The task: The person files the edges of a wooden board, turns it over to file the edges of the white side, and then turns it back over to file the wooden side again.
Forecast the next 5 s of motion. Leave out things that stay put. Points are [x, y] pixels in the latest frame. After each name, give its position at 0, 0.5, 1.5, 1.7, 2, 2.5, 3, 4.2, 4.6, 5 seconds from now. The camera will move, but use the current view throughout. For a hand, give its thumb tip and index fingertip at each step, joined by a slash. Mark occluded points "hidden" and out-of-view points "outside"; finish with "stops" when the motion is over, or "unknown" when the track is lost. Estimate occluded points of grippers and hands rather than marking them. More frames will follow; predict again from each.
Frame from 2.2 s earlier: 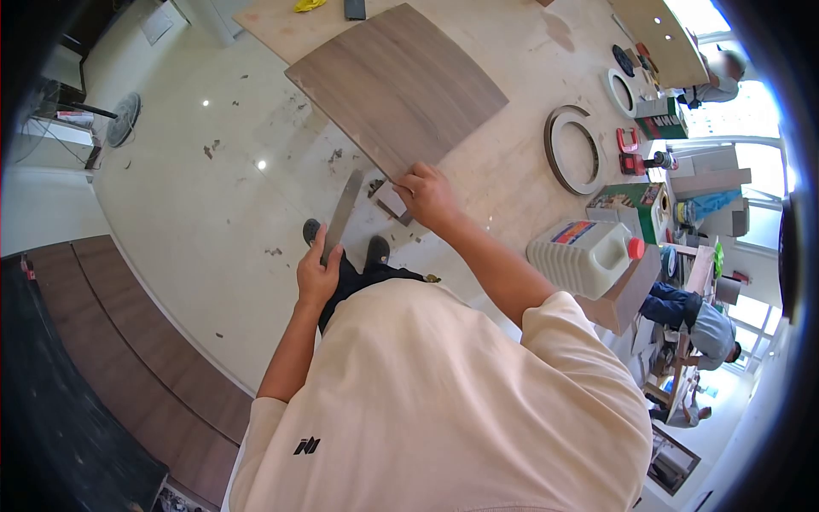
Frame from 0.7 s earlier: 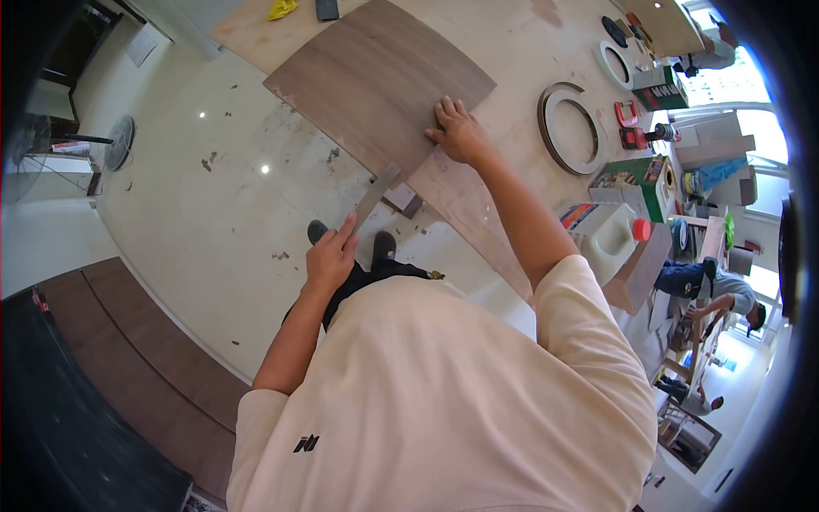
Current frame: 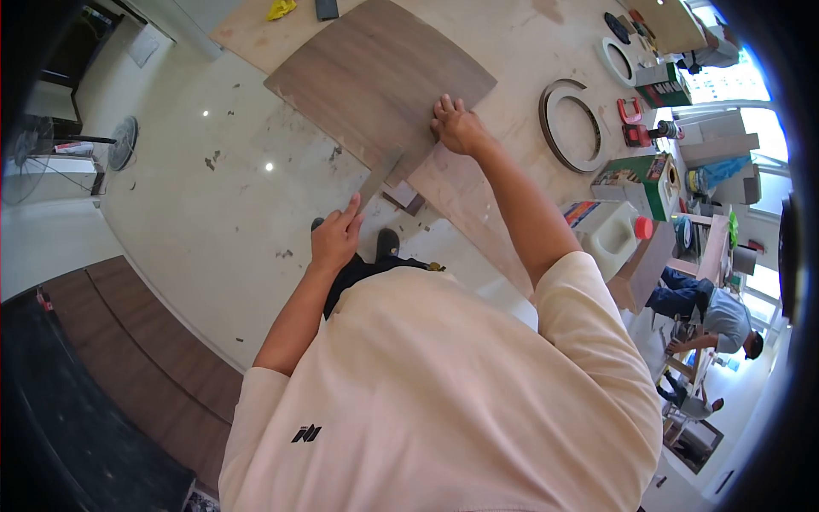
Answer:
metal file with black and yellow handle: [356, 210] [376, 198] [305, 257] [314, 253] [351, 224] [375, 201] [358, 205] [325, 241] [339, 239] [348, 224]
left hand: [361, 218]/[360, 194] [387, 209]/[387, 183] [312, 269]/[295, 255] [322, 262]/[307, 243] [358, 236]/[356, 211] [380, 210]/[382, 187] [369, 212]/[370, 189] [334, 249]/[318, 230] [351, 238]/[347, 215] [359, 226]/[360, 202]
right hand: [434, 122]/[437, 103] [434, 120]/[438, 103] [397, 199]/[407, 136] [396, 181]/[413, 129] [423, 129]/[444, 97] [423, 132]/[444, 97] [423, 132]/[442, 96] [397, 195]/[396, 191] [437, 148]/[438, 133] [437, 130]/[439, 111]

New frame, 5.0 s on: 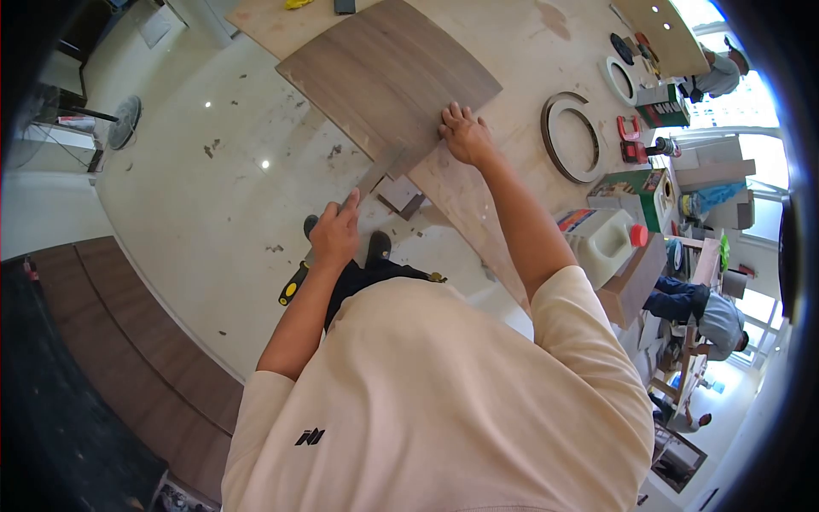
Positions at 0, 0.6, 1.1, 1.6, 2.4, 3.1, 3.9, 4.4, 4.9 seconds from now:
metal file with black and yellow handle: [346, 212] [364, 197] [347, 203] [371, 190] [336, 245] [332, 225] [334, 224] [359, 191] [326, 175]
left hand: [356, 216]/[360, 191] [377, 202]/[383, 178] [360, 207]/[365, 181] [386, 201]/[391, 178] [346, 248]/[351, 228] [343, 229]/[340, 206] [347, 229]/[343, 204] [364, 201]/[365, 177] [338, 180]/[335, 156]
right hand: [442, 128]/[445, 111] [442, 125]/[445, 110] [444, 126]/[445, 115] [444, 122]/[444, 111] [402, 181]/[401, 176] [433, 152]/[440, 141] [436, 127]/[453, 98] [432, 130]/[444, 92] [434, 132]/[444, 93]

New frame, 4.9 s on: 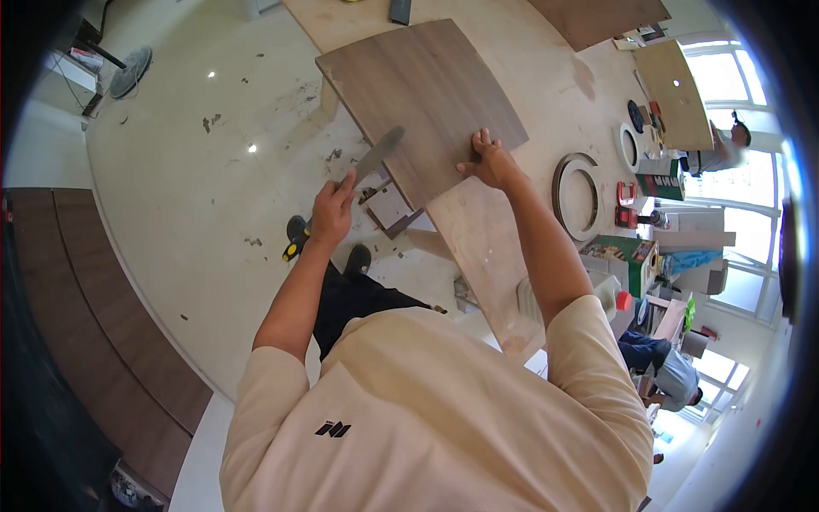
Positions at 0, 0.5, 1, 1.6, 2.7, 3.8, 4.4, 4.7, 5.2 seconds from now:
metal file with black and yellow handle: [343, 188] [379, 193] [377, 188] [322, 155] [308, 140] [334, 140] [306, 111] [288, 102] [301, 85]
left hand: [353, 195]/[358, 171] [388, 195]/[399, 174] [390, 194]/[406, 176] [338, 157]/[340, 132] [322, 143]/[335, 122] [349, 144]/[363, 120] [324, 114]/[326, 90] [308, 103]/[309, 80] [313, 89]/[315, 60]

